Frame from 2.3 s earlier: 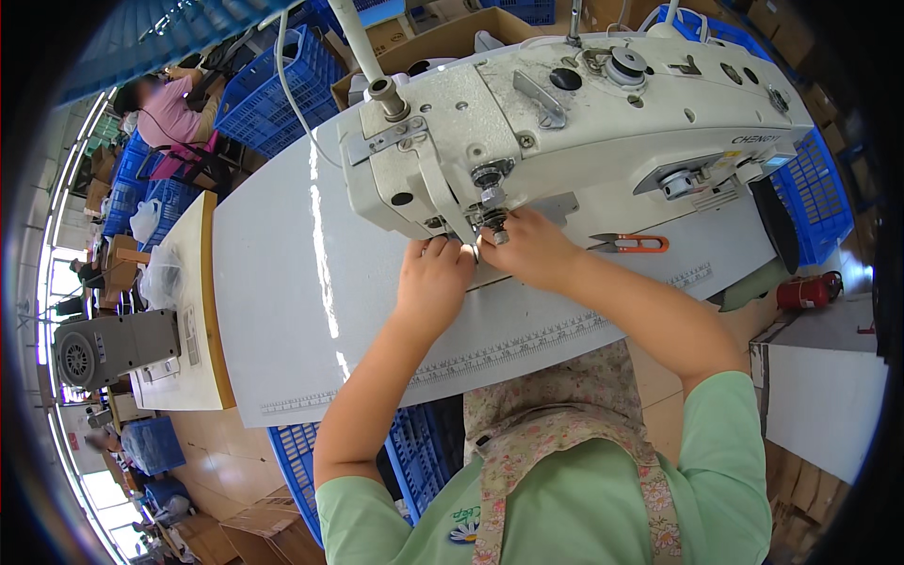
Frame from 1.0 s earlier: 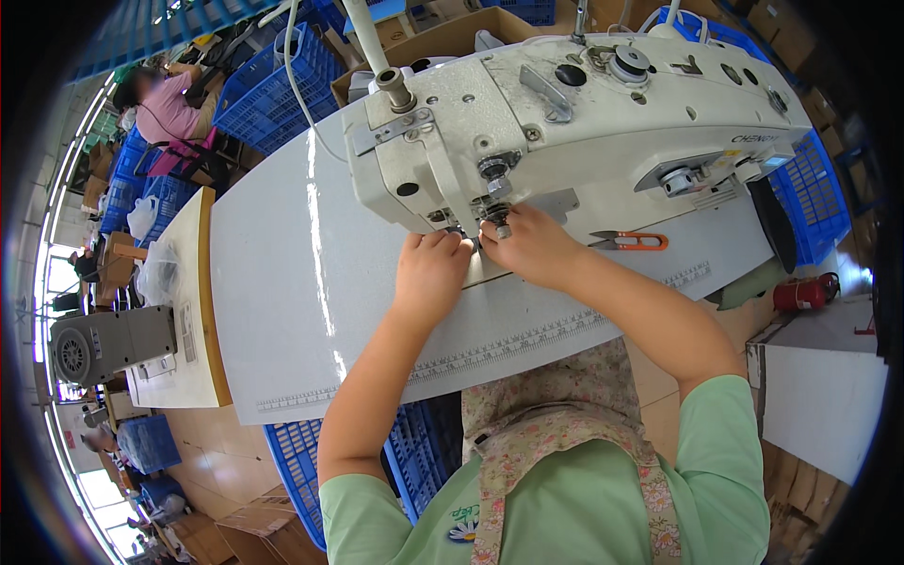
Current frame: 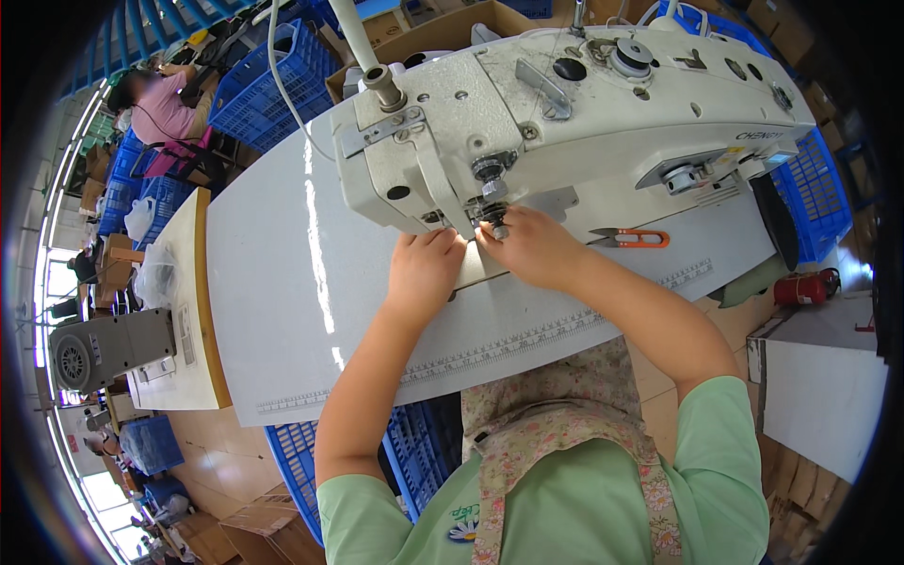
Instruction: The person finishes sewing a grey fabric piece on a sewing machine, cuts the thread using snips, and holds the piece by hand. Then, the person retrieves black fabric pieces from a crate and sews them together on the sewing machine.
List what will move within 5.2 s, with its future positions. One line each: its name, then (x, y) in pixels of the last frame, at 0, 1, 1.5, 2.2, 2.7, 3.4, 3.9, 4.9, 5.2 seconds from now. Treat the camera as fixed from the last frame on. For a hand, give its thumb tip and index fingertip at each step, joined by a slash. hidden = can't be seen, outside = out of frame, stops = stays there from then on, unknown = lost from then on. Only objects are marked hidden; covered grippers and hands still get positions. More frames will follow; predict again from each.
grey fabric piece with black lining: hidden hidden hidden hidden hidden hidden (345, 229) (341, 260) (342, 262)
orange thread snips: (631, 237) (631, 237) (631, 237) (631, 237) (631, 237) (631, 237) (627, 239) (432, 256) (429, 258)
left hand: (458, 250)/(462, 241) (443, 251)/(445, 241) (445, 249)/(441, 249) (447, 250)/(446, 246) (442, 250)/(445, 235) (429, 234)/(429, 224) (388, 282)/(389, 267) (396, 297)/(386, 267) (397, 298)/(386, 268)
right hand: (502, 252)/(505, 247) (487, 239)/(481, 228) (498, 242)/(503, 243) (495, 247)/(497, 243) (492, 250)/(495, 247) (574, 252)/(561, 231) (638, 253)/(630, 226) (448, 269)/(438, 249) (451, 268)/(443, 254)

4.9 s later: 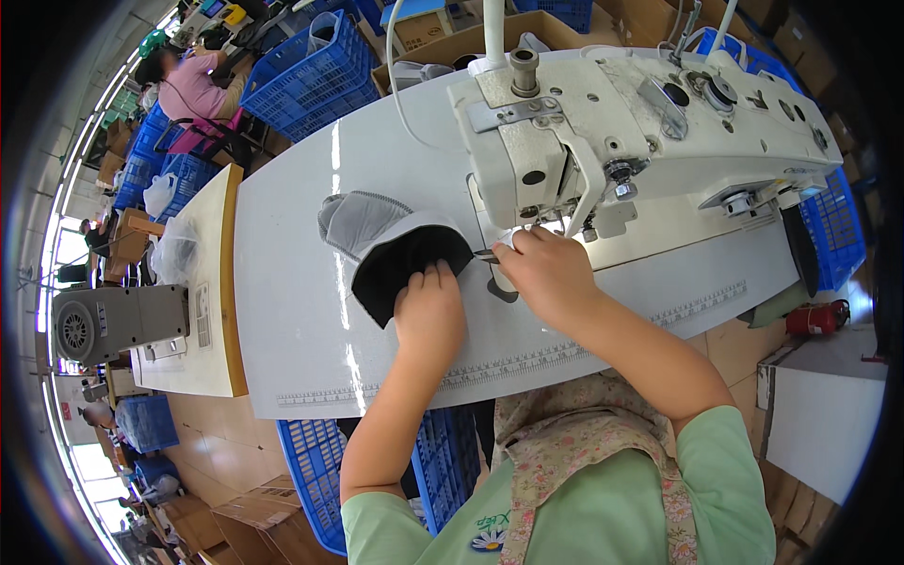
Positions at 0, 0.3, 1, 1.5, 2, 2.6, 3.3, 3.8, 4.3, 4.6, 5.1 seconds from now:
grey fabric piece with black lining: (391, 251) (392, 253) (335, 316) (418, 399) (455, 405) (456, 403) (521, 404) (489, 391) (499, 386) (456, 367) (454, 364)
orange thread snips: (494, 256) (492, 257) (501, 315) (510, 332) (725, 86) (699, 198) (648, 308) (659, 306) (680, 311) (625, 388) (538, 489)
left hand: (446, 295)/(438, 263) (447, 296)/(439, 264) (360, 364)/(352, 338) (333, 442)/(333, 384) (358, 466)/(358, 393) (362, 464)/(361, 389) (409, 455)/(428, 385) (364, 433)/(389, 379) (441, 425)/(441, 379) (399, 417)/(413, 377) (392, 415)/(411, 375)
right hand: (508, 270)/(500, 249) (512, 269)/(506, 254) (502, 319)/(503, 294) (495, 345)/(487, 327) (712, 107)/(714, 99) (651, 283)/(640, 252) (607, 345)/(596, 298) (624, 331)/(616, 299) (634, 323)/(614, 292) (633, 377)/(597, 354) (556, 476)/(531, 472)

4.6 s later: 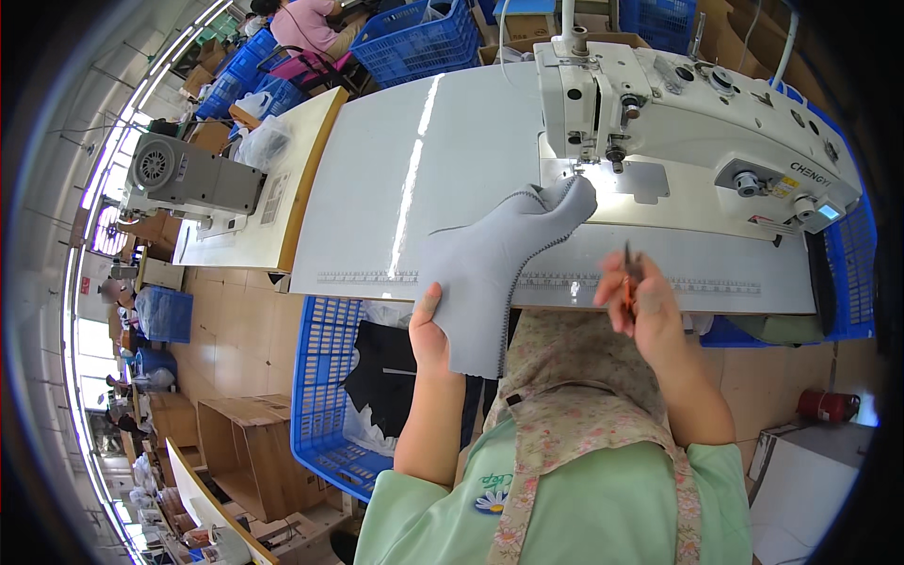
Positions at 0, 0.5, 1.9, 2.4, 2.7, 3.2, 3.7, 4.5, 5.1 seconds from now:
grey fabric piece with black lining: (492, 261) (491, 256) (454, 277) (472, 265) (417, 223) (448, 68) hidden hidden hidden
orange thread snips: (629, 280) (532, 373) (593, 329) (531, 322) (593, 274) (660, 251) (668, 250) (598, 277) (590, 272)
large angular black fabric piece: (381, 379) (381, 379) (381, 379) (381, 379) (381, 379) hidden hidden (397, 362) (406, 356)
left hand: (430, 288)/(453, 262) (425, 284)/(452, 258) (468, 320)/(474, 295) (486, 315)/(493, 271) (426, 261)/(415, 235) (454, 55)/(450, 50) (431, 150)/(442, 160) (417, 353)/(412, 362) (441, 359)/(443, 356)
right hand: (637, 276)/(610, 258) (550, 382)/(531, 353) (575, 342)/(574, 296) (547, 337)/(535, 293) (586, 292)/(588, 254) (642, 263)/(652, 240) (652, 255)/(653, 239) (597, 271)/(590, 259) (593, 273)/(584, 259)

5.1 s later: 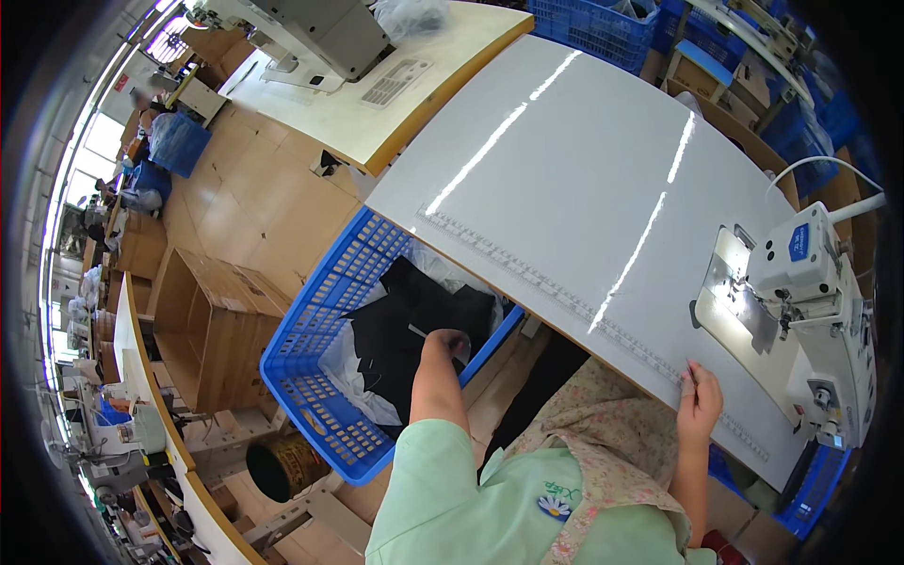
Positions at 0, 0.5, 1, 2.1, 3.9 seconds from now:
orange thread snips: (692, 380) (683, 377) (706, 403) (783, 420) (783, 420)
large angular black fabric piece: (424, 318) (387, 320) (598, 171) (598, 239) (655, 371)
black sole-shaped fabric piece: (800, 472) (800, 472) (800, 472) (800, 451) (758, 422)
left hand: (457, 338)/(458, 335) (357, 367)/(368, 320) (494, 210)/(508, 193) (582, 236)/(599, 213) (649, 376)/(674, 342)
right hand: (690, 379)/(693, 365) (680, 386)/(685, 364) (686, 403)/(697, 383) (792, 454)/(797, 455) (712, 383)/(727, 361)

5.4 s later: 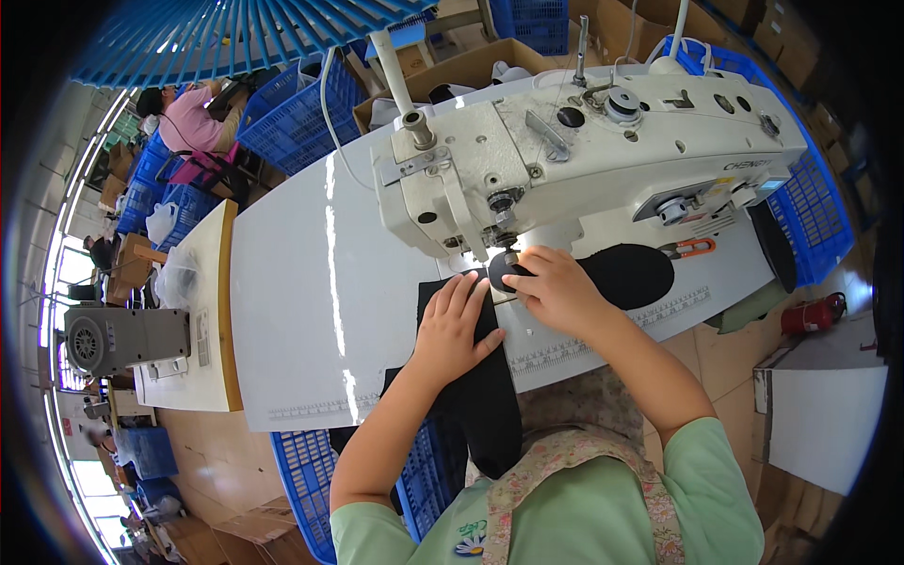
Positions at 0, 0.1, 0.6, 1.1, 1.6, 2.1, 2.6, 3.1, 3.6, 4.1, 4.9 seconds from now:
black sole-shaped fabric piece: (586, 275) (586, 274) (588, 258) stops
left hand: (501, 331)/(484, 281) (502, 331)/(487, 281) (501, 319)/(486, 271) (497, 310)/(479, 266) stops
right hand: (524, 294)/(510, 281) (523, 294)/(509, 282) (519, 280)/(506, 269) (516, 273)/(504, 262) (516, 273)/(503, 261) (591, 267)/(588, 257) (668, 266)/(690, 230) (666, 268)/(686, 233) (666, 267)/(687, 232) (668, 267)/(688, 231) (529, 266)/(518, 257)

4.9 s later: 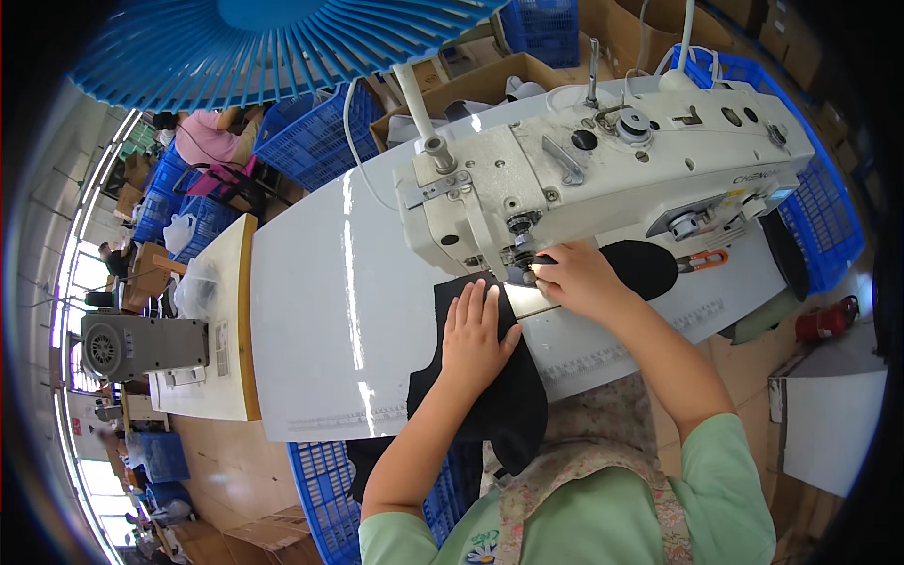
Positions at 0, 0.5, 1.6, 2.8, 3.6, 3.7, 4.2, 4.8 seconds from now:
large angular black fabric piece: (483, 370) (464, 360) (450, 341) (430, 320) (416, 300) (415, 296) (407, 288) (406, 286)
black sole-shaped fabric piece: (607, 268) (598, 306) (557, 325) (546, 296) (542, 274) (541, 273) (540, 277) (533, 281)
left hand: (519, 327)/(493, 287) (512, 342)/(503, 294) (512, 411)/(519, 367) (496, 358)/(504, 325) (487, 328)/(495, 297) (487, 326)/(494, 296) (477, 333)/(488, 292) (459, 331)/(474, 328)
right hand: (546, 282)/(536, 274) (540, 299)/(532, 279) (578, 400)/(553, 372) (553, 344)/(534, 322) (539, 315)/(523, 292) (537, 313)/(521, 289) (549, 307)/(528, 286) (554, 308)/(545, 305)

